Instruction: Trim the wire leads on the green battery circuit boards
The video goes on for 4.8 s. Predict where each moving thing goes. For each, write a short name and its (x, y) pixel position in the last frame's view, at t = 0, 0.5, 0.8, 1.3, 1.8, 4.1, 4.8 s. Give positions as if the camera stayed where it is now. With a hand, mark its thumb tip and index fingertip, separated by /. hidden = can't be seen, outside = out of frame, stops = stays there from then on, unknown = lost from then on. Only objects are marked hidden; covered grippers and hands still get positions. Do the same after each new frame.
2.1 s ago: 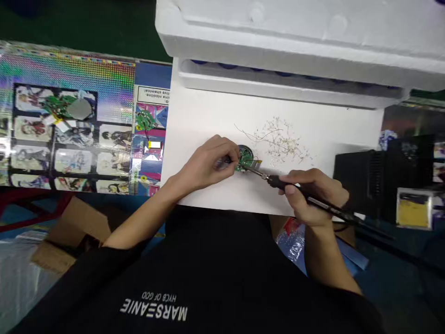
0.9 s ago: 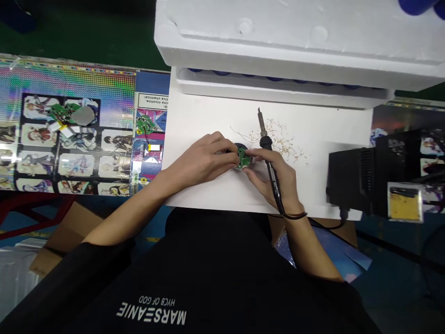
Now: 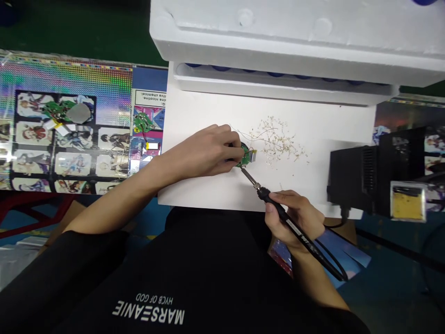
black soldering iron: (286, 218) (283, 218) (286, 216) (317, 208) (295, 192) (302, 181) (313, 197)
blue and black housing with green circuit board: (243, 155) (242, 155) (241, 154) (247, 154) (251, 152) outside outside
blue and black cylindrical housing: hidden hidden hidden hidden outside (189, 138) (215, 165)
green battery circuit board: (143, 122) (143, 122) (143, 122) (143, 122) (143, 122) hidden (130, 124)
left hand: (238, 161)/(238, 166) (239, 162)/(237, 166) (239, 161)/(237, 166) (237, 160)/(236, 164) (237, 159)/(234, 162) (191, 166)/(206, 127) (144, 125)/(133, 120)
right hand: (265, 201)/(270, 196) (261, 203)/(265, 198) (265, 201)/(270, 196) (300, 190)/(312, 187) (283, 188)/(290, 183) (291, 177)/(287, 171) (295, 181)/(298, 178)

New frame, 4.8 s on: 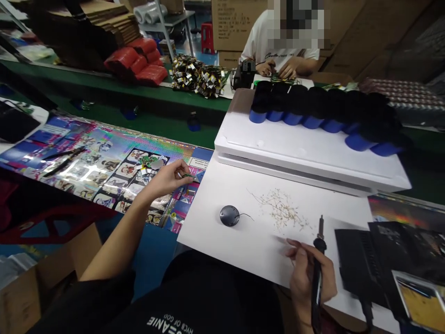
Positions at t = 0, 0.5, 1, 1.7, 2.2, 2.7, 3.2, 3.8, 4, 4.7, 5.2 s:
black soldering iron: (318, 269) (295, 221) (323, 243) (276, 236) (269, 228) (269, 227) (280, 225) (279, 224) (281, 227) (282, 226) (268, 230)
blue and black cylindrical housing: (229, 216) (229, 216) (231, 217) (249, 217) (253, 215) stops
green battery circuit board: (186, 176) (263, 210) (291, 227) (257, 226) (253, 220) stops
left hand: (195, 179)/(189, 174) (274, 206)/(256, 200) (227, 228)/(241, 209) (248, 227)/(254, 205) (246, 218)/(250, 216) (250, 219)/(252, 213) (253, 217)/(251, 217) (253, 218)/(252, 220) (254, 218)/(250, 218) (254, 216)/(253, 217) (249, 218)/(249, 219)
right hand: (299, 248)/(302, 246) (250, 219)/(273, 212) (283, 237)/(309, 227) (258, 237)/(260, 225) (253, 229)/(254, 218) (254, 229)/(253, 221) (259, 217)/(265, 212) (256, 216)/(265, 211) (257, 214)/(267, 212) (256, 216)/(267, 212) (246, 230)/(254, 222)

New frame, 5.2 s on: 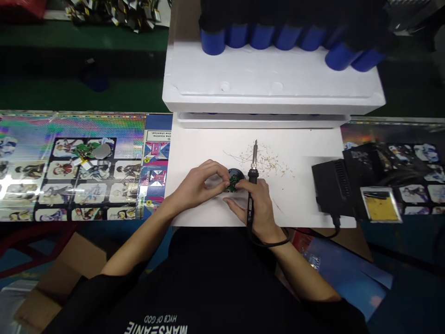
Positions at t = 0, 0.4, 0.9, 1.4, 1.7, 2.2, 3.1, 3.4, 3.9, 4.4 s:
black soldering iron: (252, 188) (255, 186) (244, 183) (253, 192) (252, 193) (289, 185) (283, 195) (283, 196) (297, 191) (252, 185)
right hand: (230, 195)/(236, 185) (231, 194)/(237, 182) (228, 186)/(230, 181) (239, 194)/(236, 189) (238, 195)/(234, 190) (275, 183)/(277, 167) (262, 193)/(263, 190) (262, 193)/(262, 191) (280, 183)/(284, 178) (235, 189)/(234, 181)

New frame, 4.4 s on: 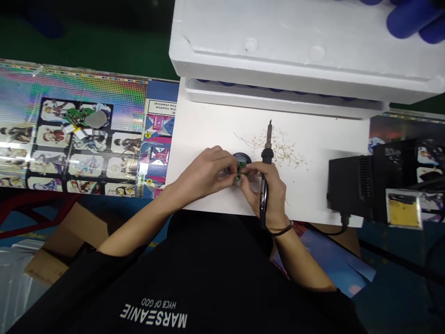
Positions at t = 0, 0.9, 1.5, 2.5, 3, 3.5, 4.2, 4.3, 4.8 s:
black soldering iron: (266, 174) (273, 176) (303, 237) (292, 234) (298, 236) (323, 213) (309, 201) (311, 202) (299, 193)
blue and black cylindrical housing: (241, 164) (243, 165) (244, 166) (244, 166) (244, 166) (245, 165) (234, 162) (230, 159) (113, 24)
green battery circuit board: (241, 171) (246, 169) (246, 169) (247, 169) (247, 169) (248, 167) (239, 163) (235, 160) (107, 8)
left hand: (237, 174)/(236, 177) (239, 173)/(240, 174) (240, 172)/(240, 173) (240, 172)/(240, 174) (241, 172)/(240, 173) (242, 172)/(239, 173) (234, 176)/(230, 165) (230, 174)/(226, 161) (134, 47)/(114, 37)
right hand: (244, 176)/(246, 167) (251, 182)/(253, 169) (281, 218)/(286, 211) (269, 210)/(271, 205) (276, 214)/(279, 209) (313, 197)/(318, 196) (299, 188)/(303, 184) (301, 188)/(303, 184) (291, 185)/(296, 177)

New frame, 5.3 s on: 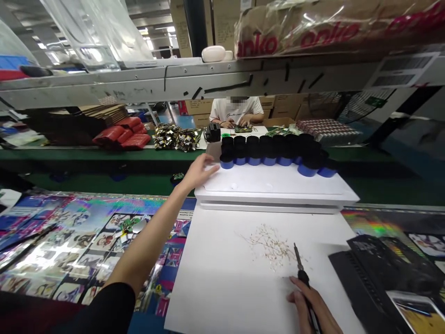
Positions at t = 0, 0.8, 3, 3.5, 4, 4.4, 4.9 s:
black soldering iron: (306, 292) (303, 292) (309, 275) (303, 275) (296, 275) (290, 274) (278, 272)
blue and black cylindrical housing: (227, 160) (227, 160) (227, 160) (227, 160) (227, 160) (227, 181) (228, 217)
green battery circuit board: (133, 224) (133, 224) (285, 261) (272, 261) (259, 261) (250, 261) (250, 260)
left hand: (217, 168)/(212, 162) (190, 260)/(189, 248) unknown
right hand: (293, 294)/(291, 279) (289, 288)/(286, 275) (279, 274)/(294, 267) unknown

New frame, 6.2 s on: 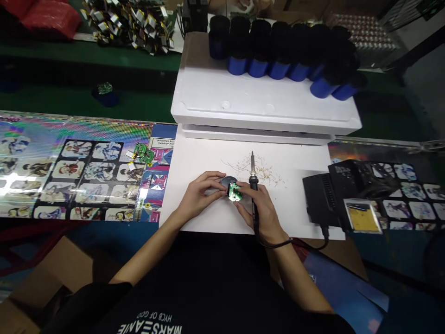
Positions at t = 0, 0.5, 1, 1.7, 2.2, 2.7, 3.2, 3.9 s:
black soldering iron: (254, 195) (242, 191) (252, 186) (250, 186) (251, 185) (248, 189) (281, 190) (279, 199)
green battery circuit board: (235, 191) (225, 188) (226, 186) stops
left hand: (226, 193)/(228, 191) (221, 182)/(219, 182) (225, 186)/(223, 186) (227, 189)/(227, 188) (226, 188)/(226, 189) (224, 188)/(223, 190) (221, 191)/(223, 194) (221, 190)/(222, 193)
right hand: (238, 202)/(238, 188) (230, 196)/(226, 186) (233, 191)/(235, 182) (229, 186)/(237, 178) (231, 187)/(237, 179) (229, 191)/(234, 182) (272, 189)/(274, 176) (264, 191)/(264, 188)

